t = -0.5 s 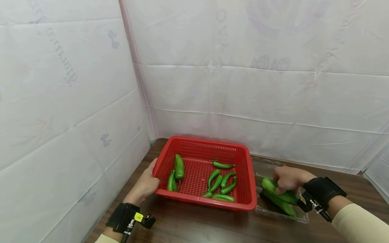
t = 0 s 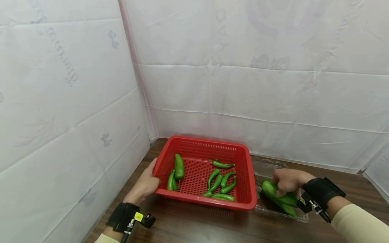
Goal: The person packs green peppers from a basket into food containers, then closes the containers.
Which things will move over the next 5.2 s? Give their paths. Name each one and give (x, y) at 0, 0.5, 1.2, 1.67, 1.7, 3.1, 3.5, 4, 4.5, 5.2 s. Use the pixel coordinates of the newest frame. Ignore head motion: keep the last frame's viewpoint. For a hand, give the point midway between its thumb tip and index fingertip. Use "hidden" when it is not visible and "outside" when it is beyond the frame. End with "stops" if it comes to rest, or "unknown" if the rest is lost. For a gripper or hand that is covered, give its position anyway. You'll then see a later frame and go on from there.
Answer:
large green pepper: (278, 194) (278, 194) (276, 200) (274, 202) (274, 202) (274, 204) (274, 204) (274, 204) (273, 203) (271, 202)
right hand: (276, 195) (272, 192) (271, 196) (270, 199) (270, 199) (266, 203) (266, 203) (266, 204) (266, 202) (264, 191)

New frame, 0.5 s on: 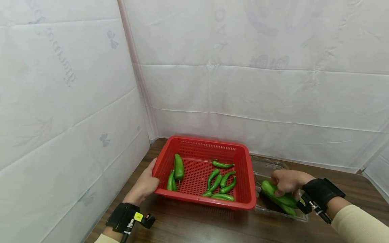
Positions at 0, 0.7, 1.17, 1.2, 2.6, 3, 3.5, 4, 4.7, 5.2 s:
large green pepper: (278, 194) (275, 199) (274, 202) (274, 202) (273, 204) (273, 204) (273, 204) (273, 203) stops
right hand: (271, 192) (270, 196) (270, 198) (270, 199) (265, 203) (266, 203) (266, 203) (265, 202) (263, 191) (258, 174)

